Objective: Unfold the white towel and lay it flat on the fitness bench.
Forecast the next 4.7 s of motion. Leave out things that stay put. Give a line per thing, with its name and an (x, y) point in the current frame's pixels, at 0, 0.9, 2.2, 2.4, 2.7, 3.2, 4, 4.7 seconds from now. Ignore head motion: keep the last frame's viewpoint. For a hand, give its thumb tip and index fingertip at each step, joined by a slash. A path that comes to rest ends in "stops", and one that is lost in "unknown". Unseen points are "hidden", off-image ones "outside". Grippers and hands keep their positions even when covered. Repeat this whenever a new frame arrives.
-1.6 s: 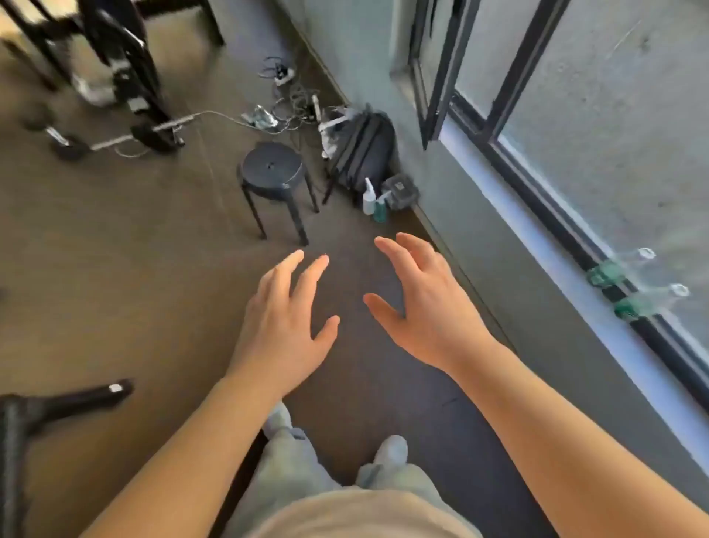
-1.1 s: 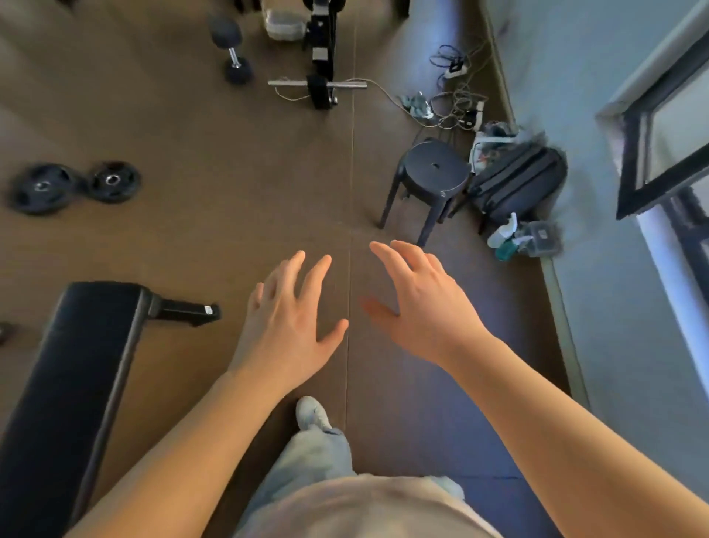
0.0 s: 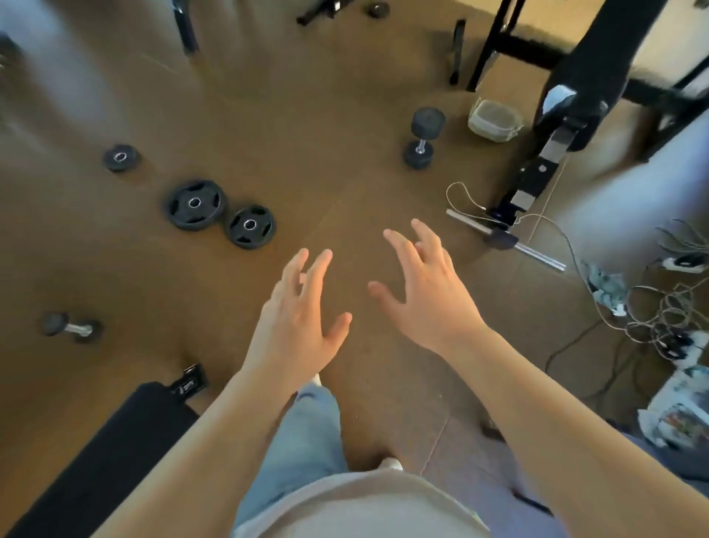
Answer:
left hand: (349, 314)/(322, 249) outside outside outside outside (577, 65)/(607, 58) (557, 96)/(589, 101) (579, 86)/(582, 92)
right hand: (372, 282)/(389, 230) outside outside outside outside/(638, 0) (589, 67)/(606, 75) (583, 95)/(591, 103) (569, 88)/(587, 95)

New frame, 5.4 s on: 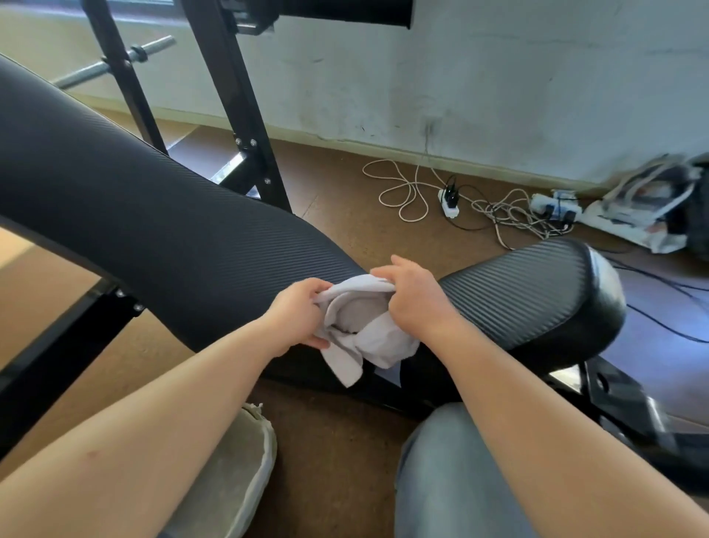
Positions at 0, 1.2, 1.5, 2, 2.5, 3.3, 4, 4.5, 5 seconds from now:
white towel: (369, 327) (376, 287) (385, 329) (395, 325) (389, 322) (368, 310) (300, 343) (239, 380) (235, 388)
left hand: (324, 312)/(339, 289) (377, 325)/(380, 283) (370, 326)/(371, 311) (364, 365)/(360, 307) (356, 320)/(334, 290) (356, 311)/(339, 263) (317, 311)/(306, 268) (199, 287)/(199, 298) (153, 291)/(159, 302)
right hand: (406, 289)/(376, 264) (405, 228)/(389, 249) (379, 284)/(403, 267) (402, 290)/(403, 284) (430, 346)/(412, 311) (356, 299)/(367, 231) (318, 285)/(273, 256) (311, 328)/(255, 313) (335, 275)/(328, 299)

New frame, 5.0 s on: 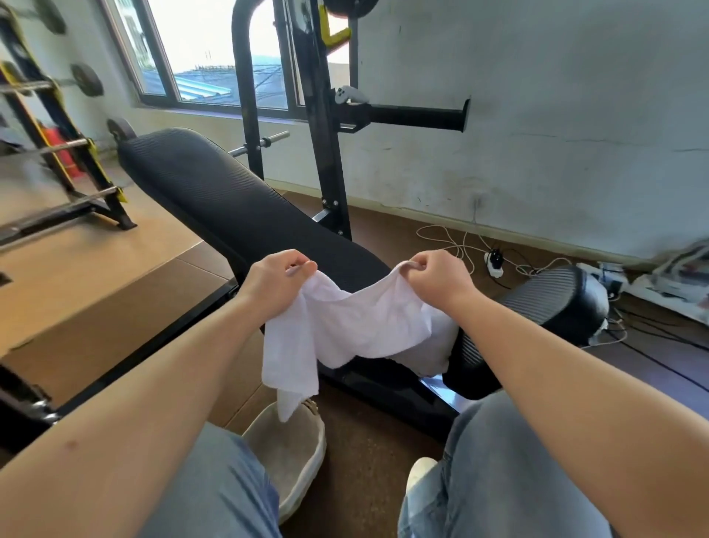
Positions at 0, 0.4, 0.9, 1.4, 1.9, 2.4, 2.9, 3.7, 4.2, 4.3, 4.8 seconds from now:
white towel: (343, 324) (348, 313) (315, 311) (280, 325) (288, 320) (305, 329) (273, 295) (281, 275) (297, 268) (300, 270) (294, 265)
left hand: (313, 259)/(313, 267) (290, 294)/(302, 277) (163, 240)/(178, 235) (110, 276)/(124, 257) (124, 266)/(135, 258) (131, 278)/(151, 278) (88, 209)/(107, 207) (172, 180)/(176, 179) (229, 175)/(231, 175) (235, 176)/(238, 174) (268, 211)/(249, 192)
right hand: (409, 265)/(403, 279) (420, 235)/(415, 244) (406, 253)/(398, 259) (420, 267)/(399, 272) (426, 268)/(403, 277) (437, 260)/(429, 265) (408, 244)/(405, 251) (366, 248)/(370, 256) (388, 250)/(390, 257) (388, 257)/(392, 259) (334, 258)/(349, 240)

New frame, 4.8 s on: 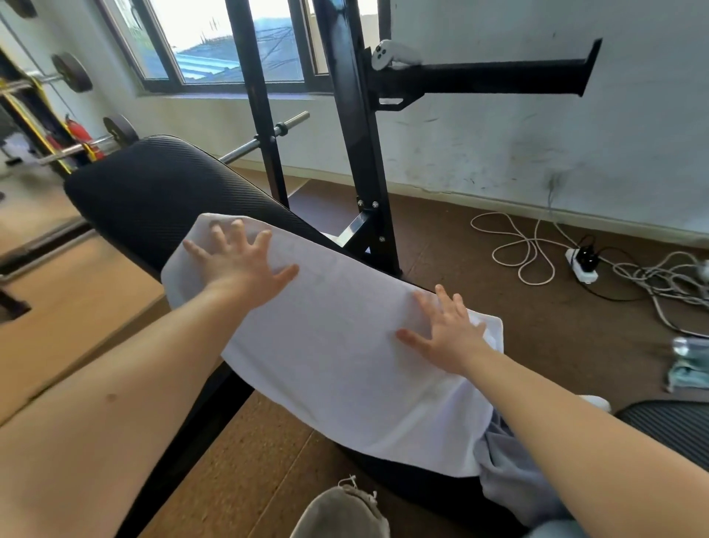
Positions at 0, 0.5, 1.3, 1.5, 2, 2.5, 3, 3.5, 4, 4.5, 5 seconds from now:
white towel: (338, 342) (328, 313) (322, 314) (319, 318) (316, 325) (299, 339) (280, 310) (296, 311) (306, 327) (302, 309) (317, 310)
left hand: (292, 262)/(262, 231) (311, 235)/(284, 199) (266, 256)/(241, 239) (269, 269)/(239, 236) (220, 266)/(204, 240) (229, 258)/(200, 230) (218, 253)/(173, 203) (223, 258)/(206, 219) (316, 323)/(302, 288) (438, 483)/(420, 449) (394, 451)/(411, 422)
right hand: (398, 329)/(416, 290) (401, 316)/(422, 284) (358, 336)/(381, 292) (346, 354)/(380, 309) (306, 341)/(338, 293) (228, 230)/(241, 200) (185, 216)/(214, 176) (220, 231)/(242, 184) (337, 302)/(348, 253) (446, 365)/(445, 321) (483, 352)/(468, 335)

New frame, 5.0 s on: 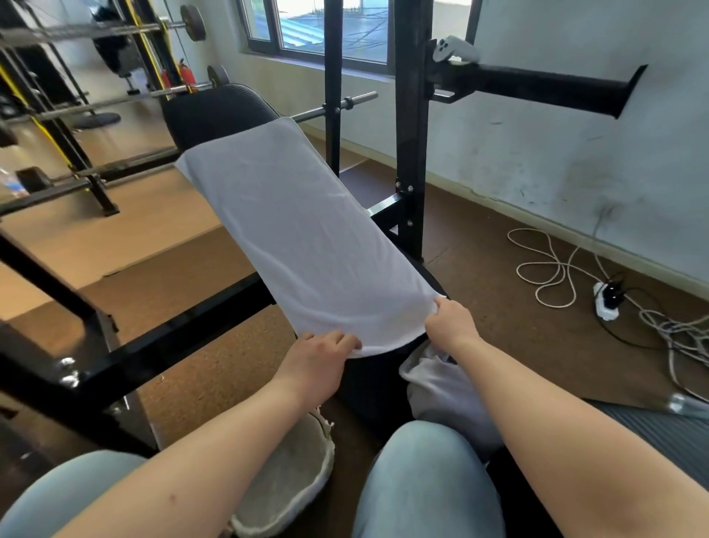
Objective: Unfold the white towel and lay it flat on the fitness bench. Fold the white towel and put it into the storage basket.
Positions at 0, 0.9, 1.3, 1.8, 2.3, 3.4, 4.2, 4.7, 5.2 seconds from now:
white towel: (310, 238) (279, 217) (270, 199) (270, 198) (268, 193) (241, 182) (229, 402) (263, 425) (237, 413)
left hand: (334, 354)/(356, 342) (229, 218)/(235, 222) (189, 165)/(195, 173) (185, 150)/(183, 160) (175, 145)/(177, 154) (106, 123)/(109, 126) (115, 335)/(116, 357) (175, 392)/(176, 383) (147, 370)/(147, 374)
right hand: (437, 315)/(434, 302) (350, 183)/(351, 186) (318, 129)/(316, 133) (286, 121)/(286, 123) (290, 109)/(289, 110) (337, 61)/(335, 64) (337, 319)/(337, 310) (360, 354)/(354, 349) (317, 365)/(321, 360)

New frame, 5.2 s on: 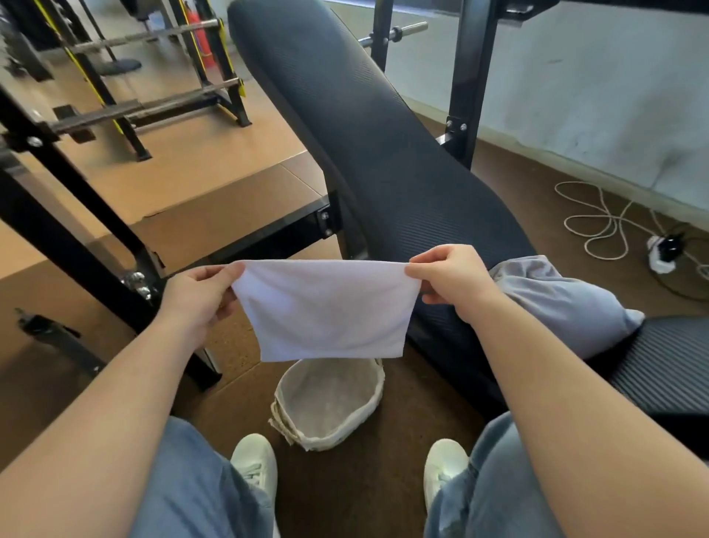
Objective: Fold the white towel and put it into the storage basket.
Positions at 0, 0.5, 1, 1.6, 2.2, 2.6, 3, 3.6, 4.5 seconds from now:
white towel: (329, 308) (326, 320) (315, 309) (326, 318) (352, 308) (356, 303) (354, 310) (330, 307) (338, 306)
left hand: (243, 262)/(239, 268) (283, 265)/(282, 267) (314, 263)/(315, 255) (317, 257)/(341, 264) (315, 272)/(306, 272) (321, 285)/(320, 276) (318, 296)/(317, 286) (283, 266)/(291, 260) (309, 275)/(306, 264)
right hand: (407, 267)/(410, 264) (351, 261)/(352, 257) (329, 265)/(326, 255) (331, 273)/(332, 259) (361, 264)/(353, 252) (365, 261)/(359, 248) (359, 270)/(350, 259) (362, 275)/(353, 268) (371, 280)/(369, 269)

